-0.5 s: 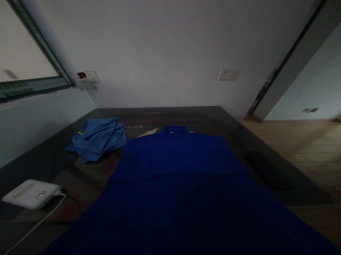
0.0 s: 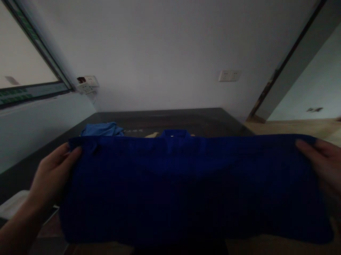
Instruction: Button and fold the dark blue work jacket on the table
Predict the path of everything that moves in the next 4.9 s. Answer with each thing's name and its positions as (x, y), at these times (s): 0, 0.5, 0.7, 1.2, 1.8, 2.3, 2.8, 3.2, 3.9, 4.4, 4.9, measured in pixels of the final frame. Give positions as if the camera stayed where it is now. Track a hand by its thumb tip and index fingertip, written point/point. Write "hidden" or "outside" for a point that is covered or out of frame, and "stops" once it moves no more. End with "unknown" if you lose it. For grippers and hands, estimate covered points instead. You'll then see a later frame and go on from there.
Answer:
dark blue work jacket: (184, 191) (175, 158) (175, 165) (175, 155) (175, 160) (178, 160) stops
left hand: (82, 147)/(88, 142) (130, 126)/(129, 128) (136, 136)/(135, 137) (133, 128)/(132, 129) (136, 134)/(133, 130) (180, 136)/(180, 130) (177, 138)/(177, 131) (136, 147)/(134, 141) (171, 171)/(174, 159) (163, 178)/(168, 165) (126, 176)/(130, 164)
right hand: (291, 136)/(287, 143) (221, 121)/(222, 124) (213, 131)/(214, 133) (214, 124)/(216, 127) (212, 129)/(214, 128) (182, 133)/(181, 130) (190, 136)/(191, 132) (209, 140)/(210, 136) (192, 166)/(187, 157) (197, 179)/(192, 163) (231, 171)/(229, 159)

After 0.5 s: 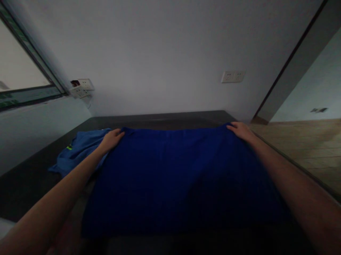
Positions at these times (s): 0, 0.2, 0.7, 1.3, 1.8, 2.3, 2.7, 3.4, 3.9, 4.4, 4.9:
left hand: (124, 134)/(124, 136) (132, 144)/(132, 145) (129, 136)/(128, 137) (132, 142)/(130, 138) (181, 144)/(181, 137) (178, 146)/(178, 138) (132, 157)/(131, 150) (171, 190)/(176, 175) (162, 198)/(169, 181) (119, 196)/(124, 179) (127, 171)/(129, 159)
right hand: (227, 127)/(228, 130) (218, 138)/(219, 140) (219, 130)/(221, 132) (217, 135)/(218, 134) (183, 141)/(182, 136) (192, 144)/(194, 138) (214, 148)/(215, 143) (197, 185)/(191, 172) (203, 199)/(197, 179) (243, 187)/(238, 172) (237, 165)/(234, 156)

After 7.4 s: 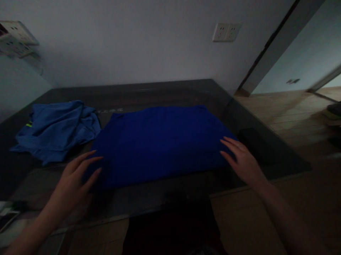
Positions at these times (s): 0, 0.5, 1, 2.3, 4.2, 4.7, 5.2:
dark blue work jacket: (161, 144) (161, 144) (161, 144) (161, 144) (169, 144) stops
left hand: (98, 169)/(100, 158) (117, 167)/(123, 153) (105, 166)/(108, 153) (83, 161)/(87, 150) unknown
right hand: (223, 151)/(220, 141) (220, 153)/(225, 141) (229, 151)/(232, 140) (214, 147)/(213, 135) (83, 205)/(81, 186) (82, 190)/(77, 186) (76, 182)/(68, 180)

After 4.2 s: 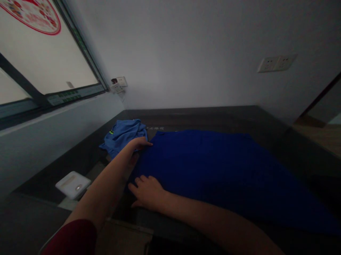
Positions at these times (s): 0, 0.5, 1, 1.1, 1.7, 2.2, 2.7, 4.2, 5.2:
dark blue work jacket: (208, 170) (205, 169) (206, 170) (206, 170) (237, 171) (247, 179) (249, 178) (242, 173) (218, 163)
right hand: (130, 204)/(131, 187) (131, 190)/(129, 186) (131, 182)/(127, 178) (133, 178)/(129, 175) (214, 161)/(211, 144) (312, 192)/(298, 183) (327, 209)/(315, 197) (320, 209)/(317, 200) (287, 187)/(274, 184)

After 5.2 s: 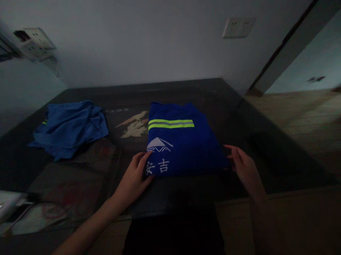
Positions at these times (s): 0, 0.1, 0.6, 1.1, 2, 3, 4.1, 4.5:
dark blue work jacket: (181, 138) (183, 138) (182, 141) (183, 143) (184, 146) stops
left hand: (151, 173)/(151, 152) (151, 171)/(153, 150) (145, 172)/(155, 152) (140, 176)/(155, 158) (141, 177)/(158, 166) (162, 160)/(172, 148) (172, 134)/(175, 125) (176, 135)/(179, 127)
right hand: (232, 148)/(225, 147) (239, 147)/(230, 145) (222, 155)/(223, 151) (224, 165)/(225, 162) (230, 171)/(228, 163) (236, 158)/(231, 149) (209, 120)/(210, 116) (195, 112)/(198, 112)

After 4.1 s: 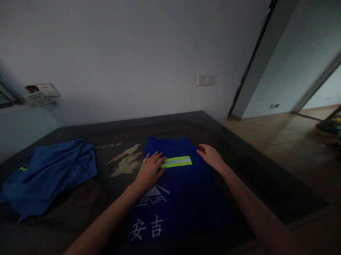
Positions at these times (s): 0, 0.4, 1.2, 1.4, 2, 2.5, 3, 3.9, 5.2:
dark blue work jacket: (178, 184) (178, 181) (178, 182) (179, 182) (179, 185) (180, 201) (179, 202) (176, 196) (173, 185)
left hand: (164, 168)/(167, 158) (169, 169)/(171, 159) (170, 171)/(173, 162) (171, 172)/(174, 162) (172, 175)/(174, 163) (174, 191)/(176, 173) (152, 163)/(157, 155) (144, 155)/(146, 149) (141, 149)/(141, 153)
right hand: (198, 150)/(198, 146) (185, 142)/(188, 142) (194, 136)/(196, 137) (195, 144)/(198, 149) (192, 143)/(192, 139) (198, 162)/(200, 160) (185, 151)/(185, 150) (146, 150)/(142, 147) (145, 149)/(146, 147)

